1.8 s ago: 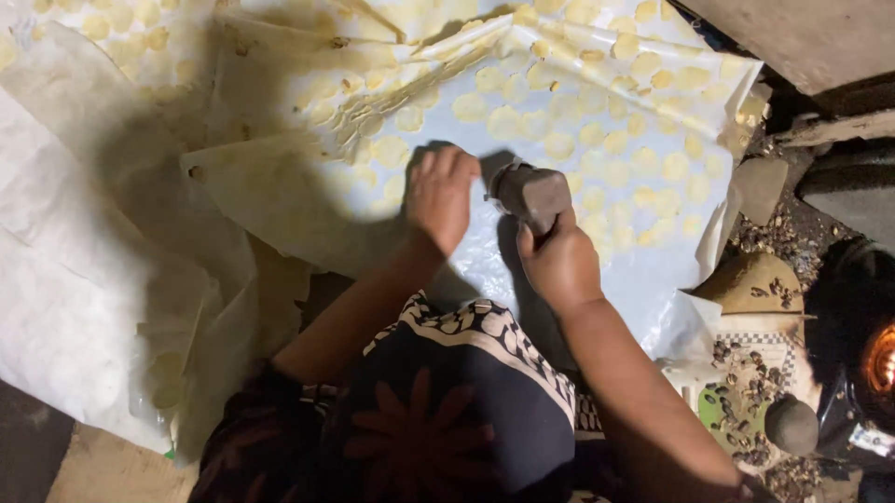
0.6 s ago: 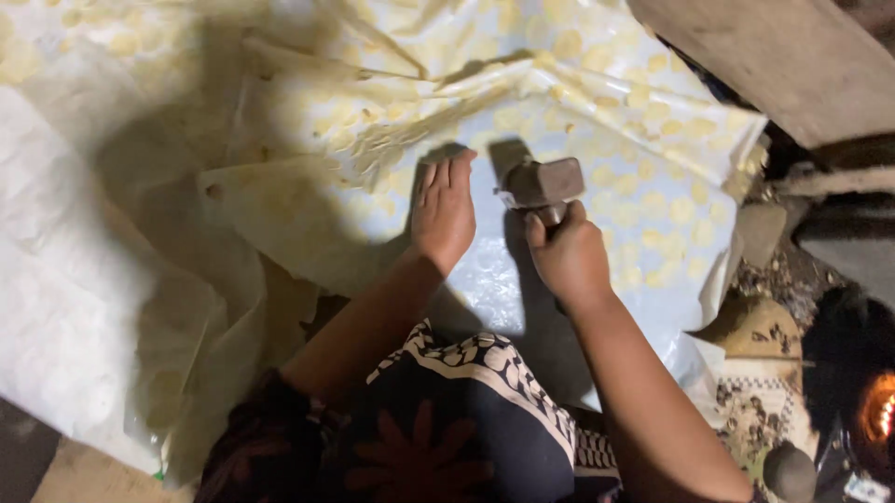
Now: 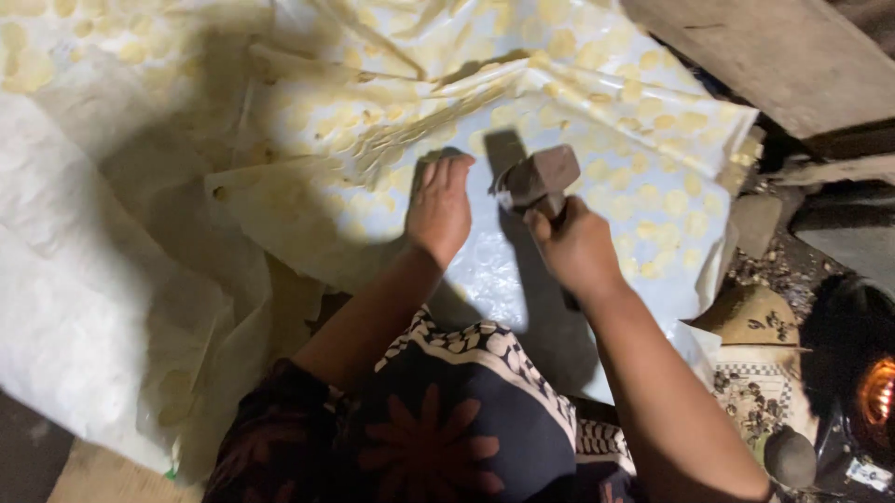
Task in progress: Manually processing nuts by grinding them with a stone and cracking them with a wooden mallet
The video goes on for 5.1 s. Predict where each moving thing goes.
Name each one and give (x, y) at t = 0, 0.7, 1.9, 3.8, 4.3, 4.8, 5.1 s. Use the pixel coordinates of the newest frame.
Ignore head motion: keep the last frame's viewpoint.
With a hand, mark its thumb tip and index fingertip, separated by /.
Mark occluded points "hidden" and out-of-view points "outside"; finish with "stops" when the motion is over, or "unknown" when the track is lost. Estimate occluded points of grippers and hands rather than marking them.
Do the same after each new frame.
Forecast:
mallet with brown wooden handle: (543, 190) (562, 304) (560, 188) (694, 247) stops
left hand: (461, 178)/(473, 161) (541, 127)/(557, 121) (450, 189)/(448, 150) unknown
right hand: (532, 215)/(557, 218) (555, 328)/(573, 322) (536, 209)/(566, 207) outside outside outside outside

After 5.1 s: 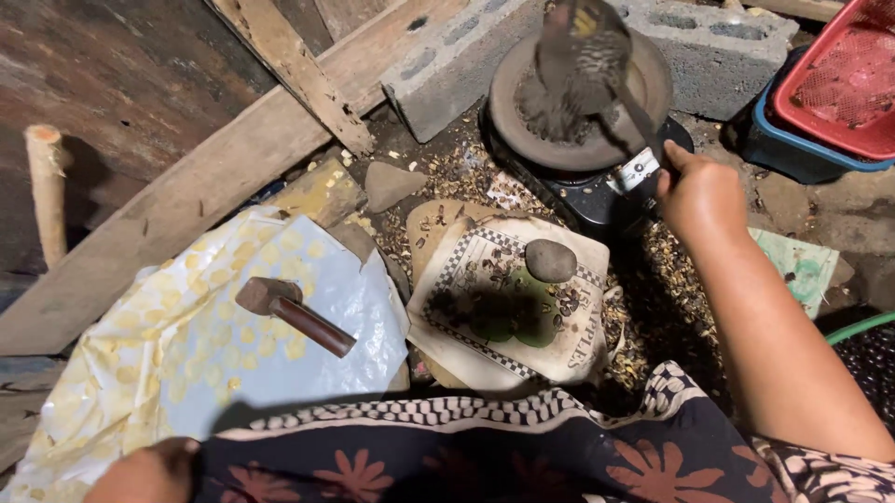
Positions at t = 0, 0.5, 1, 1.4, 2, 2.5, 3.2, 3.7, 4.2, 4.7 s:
slotted metal skimmer with wooden handle: (613, 87) (587, 136) (621, 83) (601, 95) (642, 85) (574, 133) (554, 183) stops
round grey stone: (550, 260) (550, 260) (550, 260) (550, 260) (550, 260) (550, 260) (550, 260) (539, 282) (528, 296) (525, 302)
left hand: (192, 456)/(196, 450) (236, 443)/(223, 439) (234, 447)/(221, 435) (237, 440)/(224, 430) (234, 444)/(222, 433) (308, 409)/(309, 369) (485, 328)/(482, 291) (510, 310)/(501, 297) (492, 313)/(490, 297) (491, 307)/(484, 288)
right hand: (668, 177)/(669, 145) (631, 186)/(624, 177) (672, 170)/(674, 144) (676, 195)/(677, 164) (689, 165)/(690, 135) (619, 186)/(626, 172) (536, 305)/(533, 284) (529, 299)/(534, 266) (512, 314)/(518, 282) (515, 321)/(514, 289)

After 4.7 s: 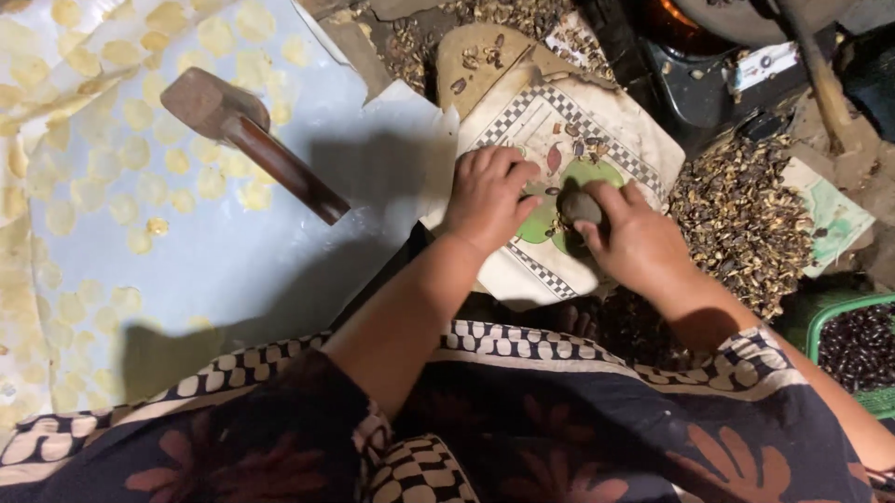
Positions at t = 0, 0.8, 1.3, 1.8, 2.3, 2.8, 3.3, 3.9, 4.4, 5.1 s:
round grey stone: (582, 207) (563, 200) (555, 178) (544, 195) (543, 167) (551, 172) (543, 151) (569, 176) (539, 185) (535, 170)
left hand: (533, 203)/(535, 177) (530, 196)/(529, 178) (505, 192)/(509, 171) (512, 189)/(513, 177) (502, 180)/(509, 163) (517, 186)/(514, 167) (494, 170)/(493, 152) (510, 177)/(509, 167) (516, 180)/(514, 169) (506, 171)/(504, 161)
right hand: (577, 231)/(585, 189) (559, 222)/(562, 179) (546, 202)/(559, 162) (555, 221)/(551, 183) (540, 197)/(545, 155) (546, 200)/(558, 153) (541, 179)/(554, 140) (569, 197)/(582, 158) (544, 216)/(545, 171) (539, 204)/(547, 165)

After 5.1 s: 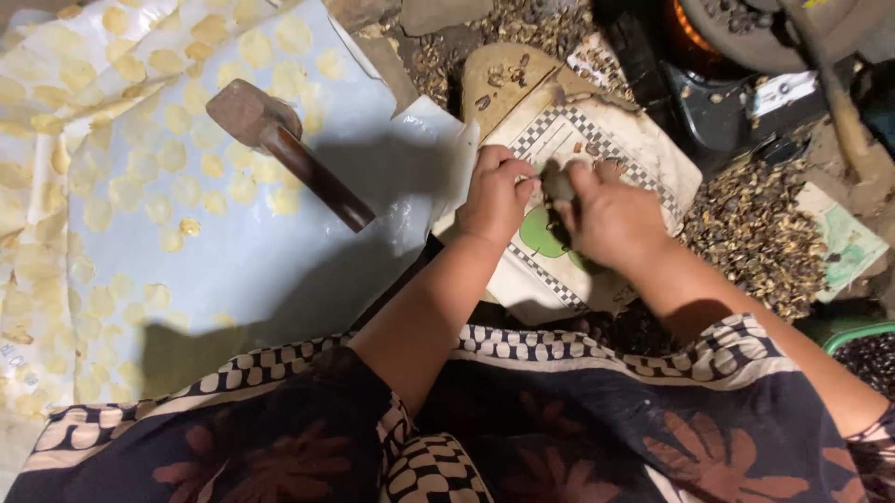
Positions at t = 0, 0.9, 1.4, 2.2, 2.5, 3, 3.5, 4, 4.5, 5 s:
round grey stone: (561, 184) (550, 164) (595, 182) (577, 173) (607, 175) (582, 154) (605, 166) (664, 188) stops
left hand: (532, 184)/(530, 174) (520, 182)/(525, 163) (541, 182)/(545, 168) (520, 182)/(517, 173) (561, 172)/(566, 160) (529, 173)/(533, 149) (525, 176)/(536, 169) (562, 209)/(563, 207) (549, 190)/(549, 193) (518, 197)/(530, 196)
right hand: (565, 218)/(574, 180) (553, 196)/(564, 161) (594, 210)/(609, 173) (581, 202)/(592, 162) (605, 200)/(625, 163) (584, 184)/(598, 143) (614, 197)/(626, 156) (598, 245)/(607, 245) (591, 257)/(594, 253) (563, 236)/(557, 229)

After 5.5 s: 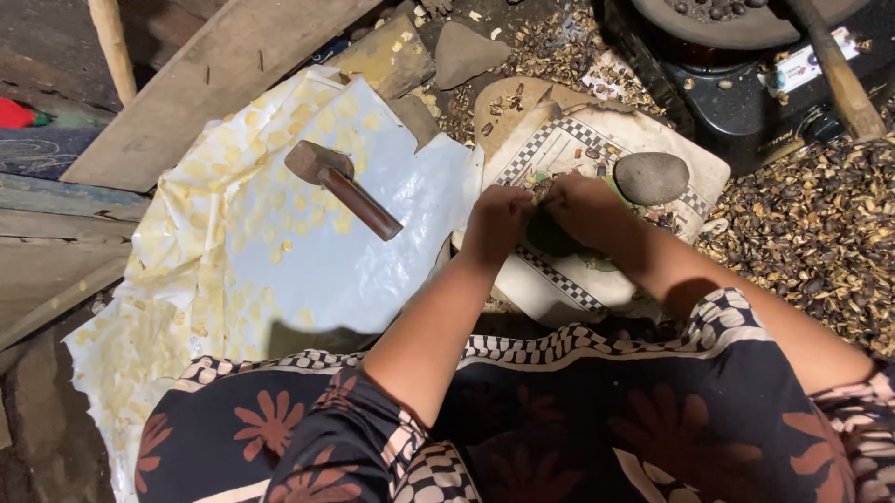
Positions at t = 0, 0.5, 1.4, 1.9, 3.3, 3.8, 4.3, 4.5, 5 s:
mallet with brown wooden handle: (337, 183) (337, 183) (337, 183) (337, 183) (337, 183) (338, 217) (312, 243) (295, 225) (240, 209)
left hand: (527, 203)/(533, 200) (536, 191)/(535, 189) (541, 186)/(535, 176) (514, 191)/(516, 192) (184, 252)/(194, 249) (304, 247)/(298, 246) (279, 261)/(277, 257) (266, 266)/(259, 262) (290, 254)/(286, 256)
right hand: (557, 204)/(561, 198) (562, 176)/(559, 176) (578, 173)/(569, 171) (529, 191)/(529, 181) (326, 214)/(351, 191) (333, 233)/(356, 224) (308, 261)/(335, 247) (292, 250)/(318, 228) (249, 239)/(273, 252)

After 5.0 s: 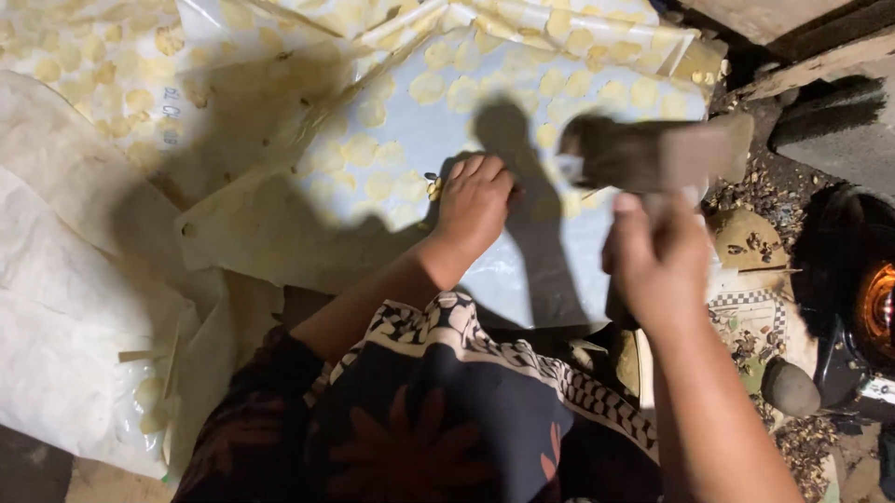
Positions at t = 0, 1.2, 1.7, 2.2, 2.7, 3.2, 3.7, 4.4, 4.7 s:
mallet with brown wooden handle: (650, 170) (545, 194) (517, 206) (534, 164) (530, 182) (485, 198) (494, 186) (458, 159) (452, 166)
left hand: (510, 192)/(504, 189) (466, 188)/(461, 182) (433, 186)/(429, 170) (444, 228)/(439, 193) (460, 198)/(452, 190) (412, 183)/(415, 172) (423, 181)/(418, 174) (438, 233)/(441, 230) (437, 224)/(445, 218)
right hand: (613, 204)/(607, 235) (527, 219)/(545, 217) (500, 224)/(533, 219) (513, 193)/(543, 192) (511, 205)/(535, 206) (473, 227)/(504, 214) (475, 206)/(502, 200) (452, 186)/(474, 177) (443, 194)/(471, 181)

